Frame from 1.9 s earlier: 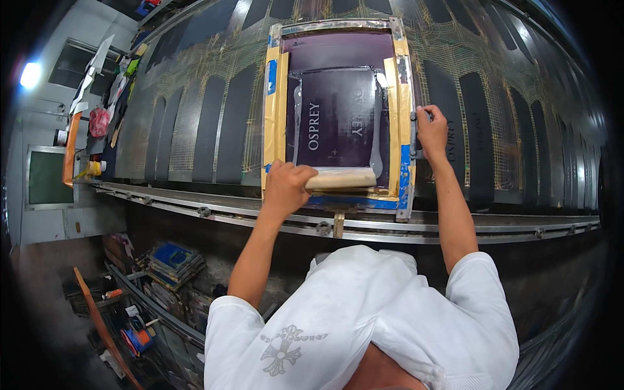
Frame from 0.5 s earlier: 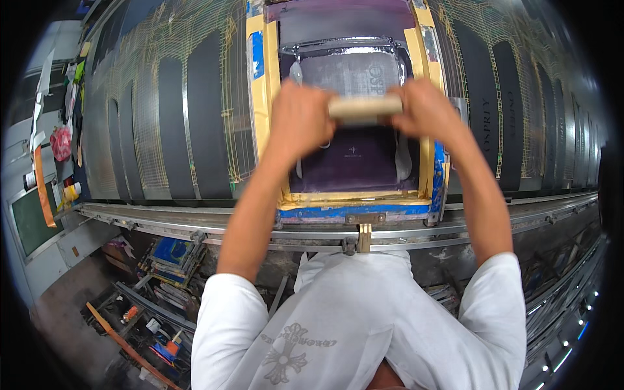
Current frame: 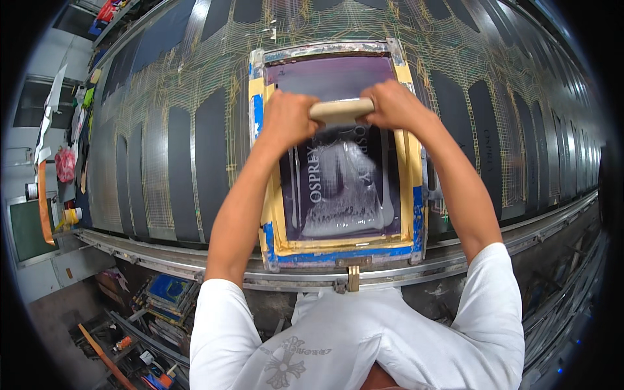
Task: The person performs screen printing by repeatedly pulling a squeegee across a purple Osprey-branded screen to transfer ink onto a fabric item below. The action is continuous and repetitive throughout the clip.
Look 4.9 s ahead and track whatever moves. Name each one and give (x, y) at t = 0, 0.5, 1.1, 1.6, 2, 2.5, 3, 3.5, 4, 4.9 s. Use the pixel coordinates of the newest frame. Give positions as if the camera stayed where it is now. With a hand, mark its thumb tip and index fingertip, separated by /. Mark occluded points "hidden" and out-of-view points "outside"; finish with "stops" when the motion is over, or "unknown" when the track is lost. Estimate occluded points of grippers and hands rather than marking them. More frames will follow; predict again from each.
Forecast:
wooden-handled squeegee: (341, 110) (351, 126) (356, 229) (230, 224) (210, 225) (187, 235) (185, 234) (188, 235) (214, 257) (203, 117)
purple Osprey printing screen frame: (338, 151) (338, 151) (343, 150) (228, 156) (212, 162) (222, 153) (220, 156) (214, 166) stops
left hand: (320, 127)/(320, 110) (326, 146)/(323, 128) (321, 234)/(329, 227) (209, 230)/(212, 221) (189, 232)/(188, 222) (173, 236)/(176, 225) (174, 234)/(174, 223) (175, 236)/(177, 225) (193, 265)/(198, 251) (189, 130)/(188, 118)
right hand: (364, 123)/(369, 112) (369, 140)/(368, 127) (435, 138)/(437, 144) (315, 141)/(318, 141) (273, 147)/(281, 148) (257, 156)/(264, 160) (252, 161)/(263, 156) (251, 160)/(260, 157) (277, 151)/(285, 152) (214, 125)/(227, 105)

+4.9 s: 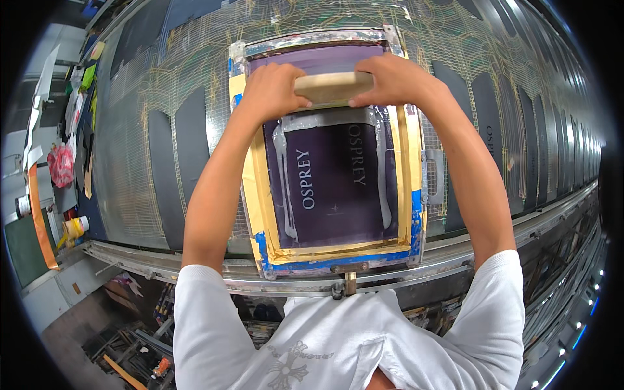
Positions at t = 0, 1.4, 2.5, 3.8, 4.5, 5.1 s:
wooden-handled squeegee: (332, 89) (345, 127) (218, 237) (177, 123) (190, 220) (183, 119)
purple Osprey printing screen frame: (330, 151) (330, 151) (219, 157) (194, 172) stops
left hand: (307, 103)/(303, 87) (322, 145)/(316, 124) (199, 241)/(201, 235) (166, 139)/(165, 123) (177, 223)/(173, 215) (172, 139)/(168, 117)
right hand: (359, 102)/(366, 79) (370, 140)/(368, 121) (307, 136)/(310, 137) (186, 129)/(197, 111) (205, 221)/(209, 212) (197, 129)/(204, 111)

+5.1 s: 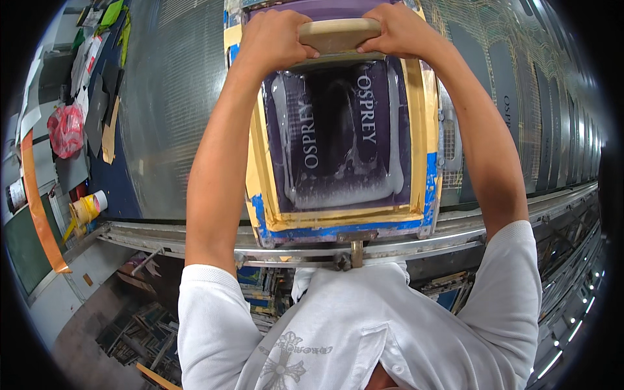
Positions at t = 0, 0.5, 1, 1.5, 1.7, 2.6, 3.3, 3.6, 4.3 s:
wooden-handled squeegee: (338, 37) (353, 230) (281, 189) (276, 202) (308, 239) (332, 168) (337, 179) (339, 96) (345, 71)
left hand: (315, 59)/(307, 31) (317, 233)/(332, 223) (268, 217)/(261, 199) (225, 208)/(297, 224) (246, 244)/(328, 251) (322, 182)/(288, 172) (336, 182)/(313, 153) (316, 116)/(299, 91) (313, 84)/(319, 69)
right hand: (363, 53)/(368, 36) (385, 232)/(379, 225) (475, 270)/(503, 254) (428, 305)/(421, 331) (422, 316)/(395, 368) (476, 128)/(478, 109) (443, 95)/(445, 93) (448, 97)/(449, 95) (452, 96)/(452, 91)

